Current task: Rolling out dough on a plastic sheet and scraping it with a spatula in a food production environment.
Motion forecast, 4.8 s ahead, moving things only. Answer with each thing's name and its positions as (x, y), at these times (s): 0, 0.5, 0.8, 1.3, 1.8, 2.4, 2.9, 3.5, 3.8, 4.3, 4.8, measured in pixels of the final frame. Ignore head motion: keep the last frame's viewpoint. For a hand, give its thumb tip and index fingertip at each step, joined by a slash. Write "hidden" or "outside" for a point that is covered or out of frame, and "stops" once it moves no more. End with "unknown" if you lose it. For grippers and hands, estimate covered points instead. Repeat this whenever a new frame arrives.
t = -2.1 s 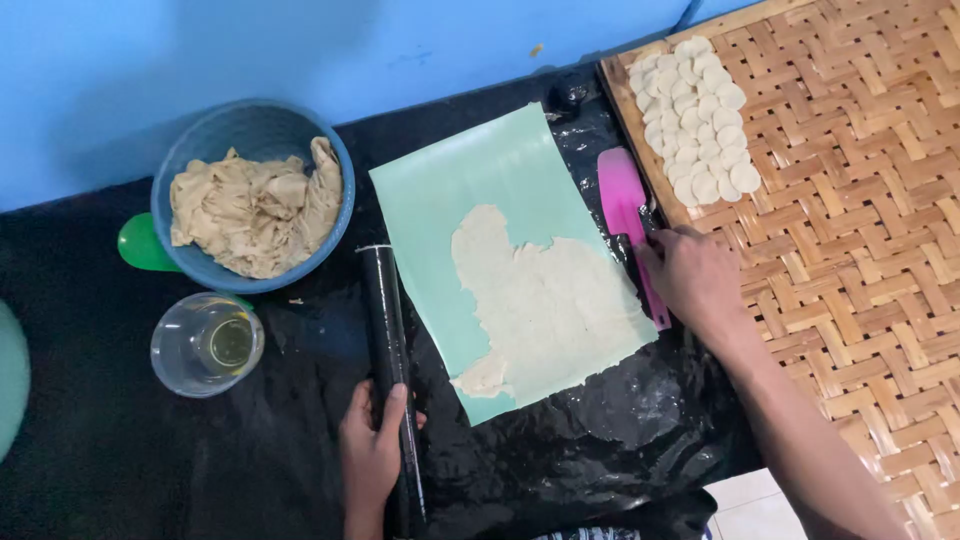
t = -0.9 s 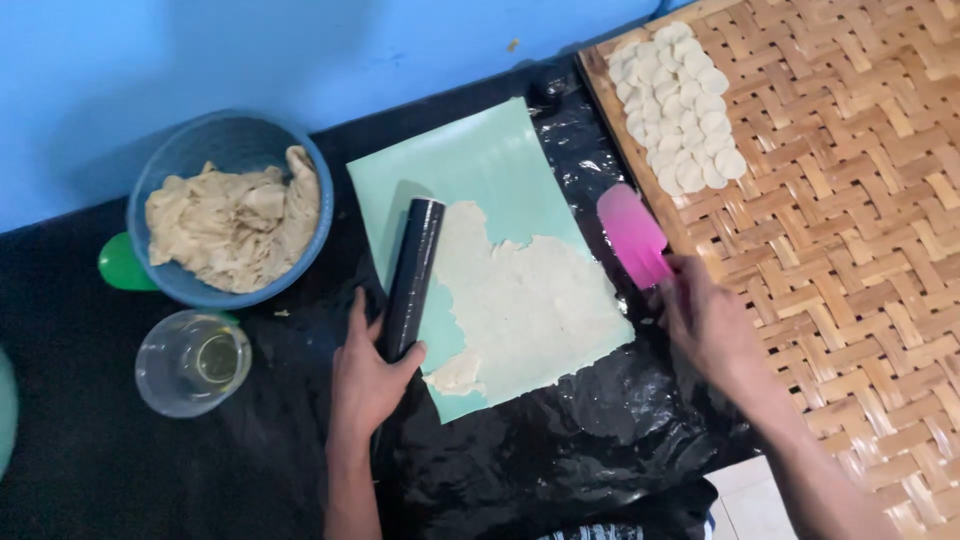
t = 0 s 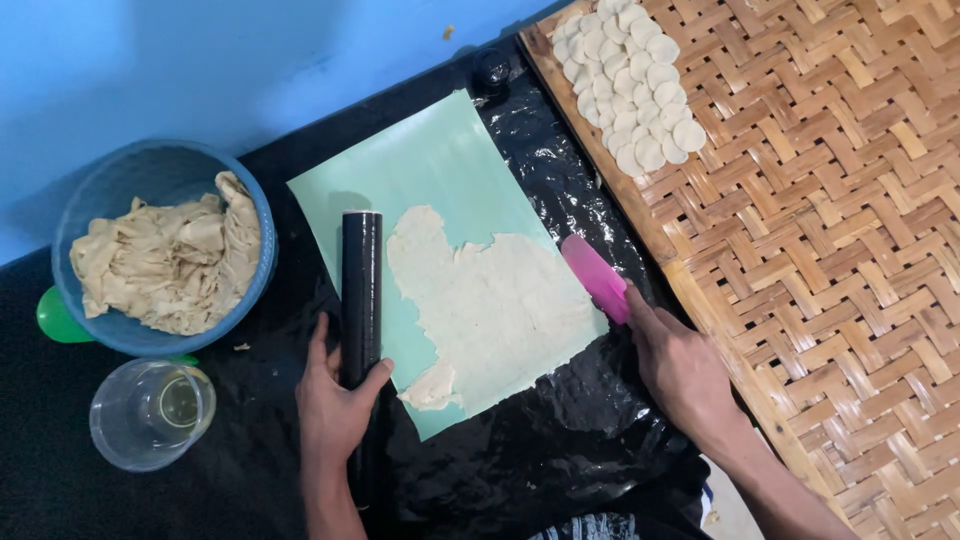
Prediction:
pink spatula: (617, 303) (626, 303) (645, 317) (527, 396) (527, 387) (586, 190) stops
black rolling pin: (362, 348) (363, 345) (364, 345) (364, 346) (366, 350) (371, 354) (359, 365) (396, 374) (411, 367) (430, 375) (428, 378)
left hand: (388, 363)/(316, 316) (391, 361)/(317, 315) (391, 361)/(318, 314) (390, 367)/(317, 319) (390, 370)/(318, 321) (391, 384)/(319, 322) (380, 404)/(309, 339) (408, 400)/(390, 342) (434, 378)/(413, 332) (439, 402)/(388, 362) (440, 401)/(387, 362)
right hand: (635, 329)/(627, 285) (645, 327)/(642, 282) (662, 333)/(662, 306) (536, 405)/(539, 391) (531, 405)/(548, 391) (580, 327)/(600, 278) (536, 387)/(538, 308) (522, 396)/(530, 347) (430, 307)/(438, 265) (464, 348)/(458, 282) (468, 351)/(460, 285)

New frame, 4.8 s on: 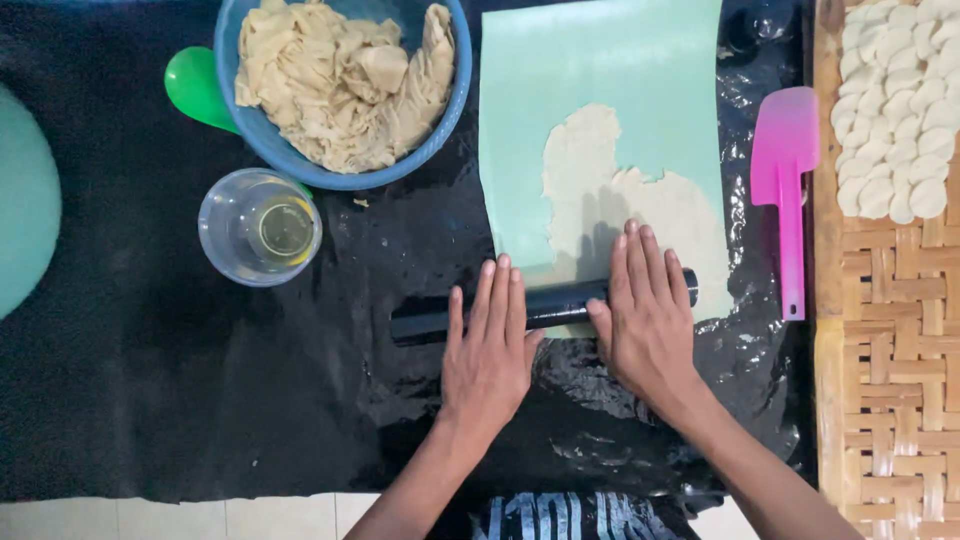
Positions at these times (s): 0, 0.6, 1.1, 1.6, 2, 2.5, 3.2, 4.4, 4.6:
black rolling pin: (543, 307) (546, 355) (573, 386) (553, 310) (547, 311) (544, 284) (554, 325) (565, 410) (575, 423)
left hand: (542, 334)/(513, 273) (536, 423)/(525, 372) (532, 412)/(517, 364) (531, 316)/(485, 257) (531, 332)/(483, 278) (517, 243)/(474, 190) (532, 353)/(525, 305) (512, 432)/(495, 391) (523, 438)/(498, 403)
right hand: (593, 301)/(625, 234) (607, 388)/(625, 337) (625, 388)/(636, 355) (577, 301)/(589, 236) (575, 320)/(584, 258) (556, 216)/(572, 151) (590, 262)/(624, 202) (616, 441)/(634, 398) (737, 384)/(741, 363)

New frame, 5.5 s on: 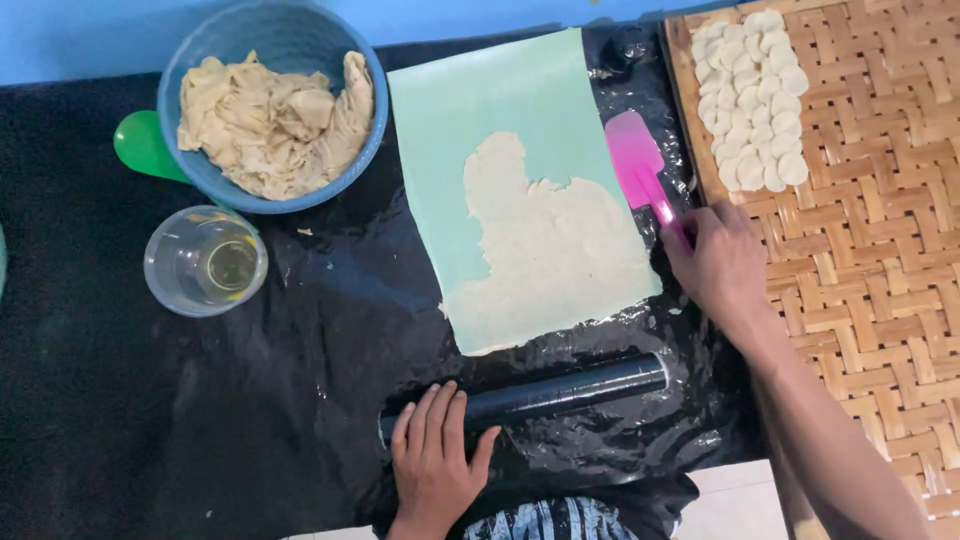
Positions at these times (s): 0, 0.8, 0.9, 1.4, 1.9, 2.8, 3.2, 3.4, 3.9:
pink spatula: (653, 191) (726, 312) (726, 322) (695, 323) (686, 329) (692, 329) (688, 334) (685, 328) (651, 330)
left hand: (491, 428)/(459, 394) (487, 429)/(455, 392) (487, 429)/(455, 393) (490, 431)/(456, 396) (454, 367)/(404, 339) (458, 365)/(418, 339) stops
right hand: (672, 227)/(689, 223) (805, 338)/(789, 306) (800, 340)/(789, 311) (765, 333)/(762, 309) (758, 343)/(745, 318) (753, 348)/(738, 319) (756, 353)/(738, 324) (749, 341)/(729, 317) (711, 348)/(690, 319)

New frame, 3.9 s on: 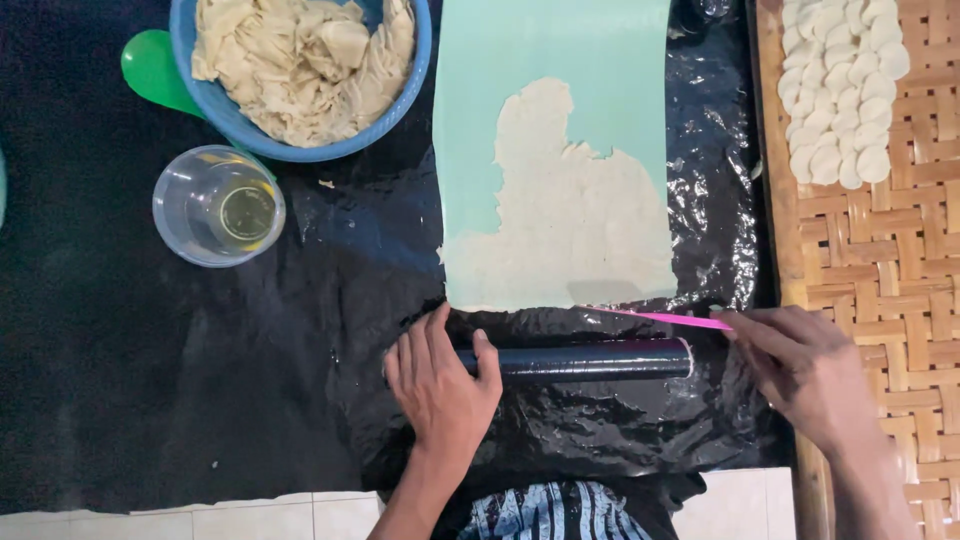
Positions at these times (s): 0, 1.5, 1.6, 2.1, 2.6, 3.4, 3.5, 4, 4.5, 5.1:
pink spatula: (678, 318) (600, 317) (591, 317) (567, 312) (563, 323) (571, 324) (572, 330) (556, 341) (627, 354) (569, 370)
small dough scrap: hidden (429, 325) (429, 325) (429, 325) (429, 325) (429, 325) (429, 325) (418, 323) (434, 324) (480, 246)
left hand: (476, 333)/(444, 306) (473, 334)/(446, 308) (472, 333)/(445, 307) (472, 333)/(446, 309) (471, 334)/(447, 312) (477, 356)/(440, 331) (475, 355)/(438, 330) (459, 337)/(437, 313) (451, 320)/(433, 310) (486, 242)/(478, 232)
right hand: (743, 343)/(726, 311) (665, 337)/(647, 311) (648, 339)/(635, 310) (628, 331)/(605, 299) (631, 343)/(608, 316) (618, 335)/(612, 305) (619, 337)/(609, 312) (589, 343)/(601, 326) (651, 401)/(679, 372) (605, 389)/(599, 349)

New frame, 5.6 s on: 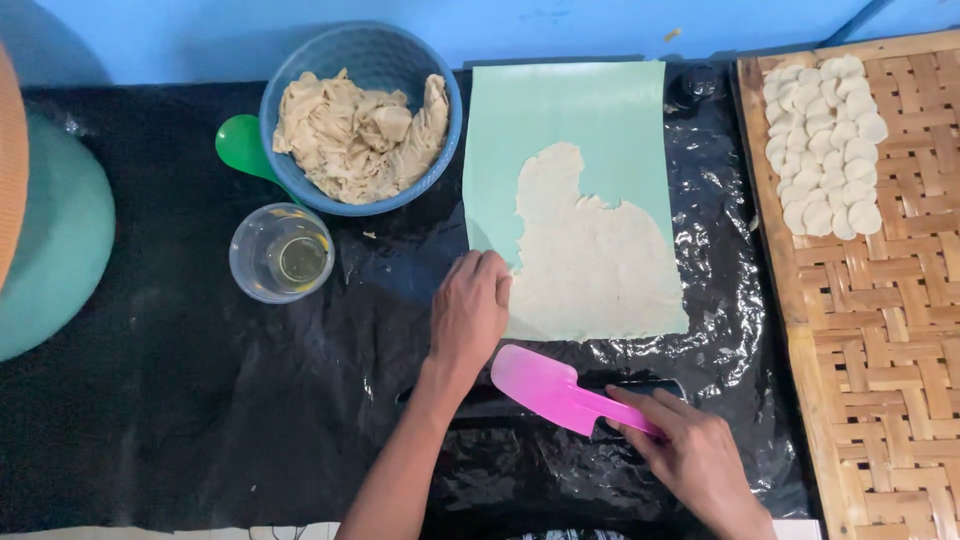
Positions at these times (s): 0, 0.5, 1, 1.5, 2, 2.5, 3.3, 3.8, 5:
pink spatula: (585, 402) (581, 402) (605, 408) (589, 157) (529, 119) (663, 142) (629, 337) (629, 209) (467, 117)
black rolling pin: (542, 403) (542, 403) (542, 403) (552, 428) (577, 448) (543, 372) (546, 343) (540, 281) (438, 244)
green plastic sheet with flattened dough: (571, 199) (571, 199) (571, 199) (571, 199) (596, 259) (591, 268) stops
left hand: (510, 281)/(499, 278) (508, 279)/(503, 269) (461, 337)/(456, 337) (540, 453)/(517, 404) (556, 473)/(537, 423) (520, 403)/(509, 353) (533, 386)/(511, 334) (531, 245)/(496, 199) (462, 227)/(392, 201)
right hand: (619, 424)/(611, 379) (613, 423)/(607, 381) (626, 429)/(621, 395) (622, 187)/(616, 164) (568, 142)/(550, 109) (687, 175)/(699, 160) (651, 360)/(652, 323) (654, 243)/(660, 227) (473, 103)/(484, 87)

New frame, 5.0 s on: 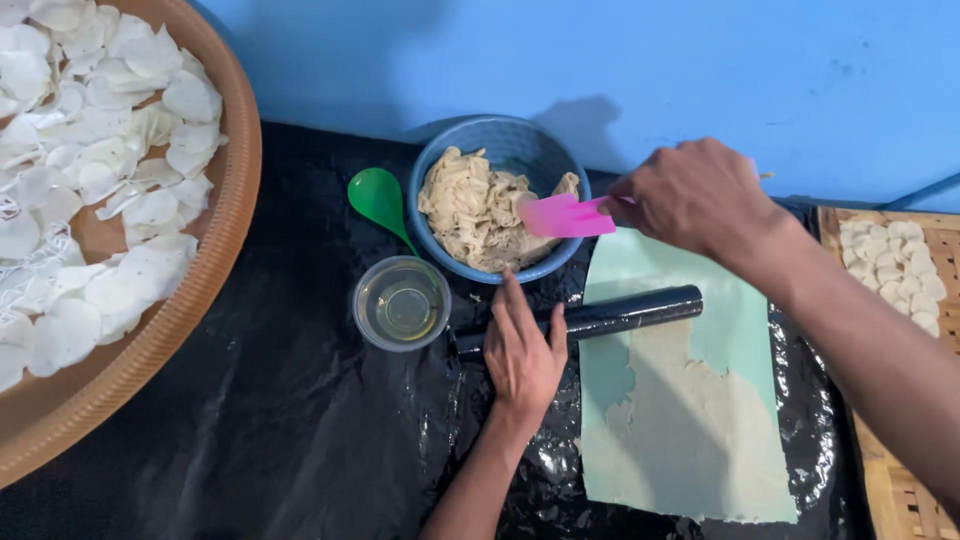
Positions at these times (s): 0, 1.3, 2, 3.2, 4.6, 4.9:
pink spatula: (593, 213) (607, 202) (612, 204) (604, 225) (592, 232) (589, 231)
left hand: (559, 304)/(507, 269) (546, 296)/(501, 268) (517, 275)/(515, 276) stops
right hand: (607, 203)/(610, 192) (550, 240)/(571, 221) (552, 241)/(582, 228) (540, 217)/(572, 228) (528, 237)/(557, 233) (533, 235)/(564, 244)

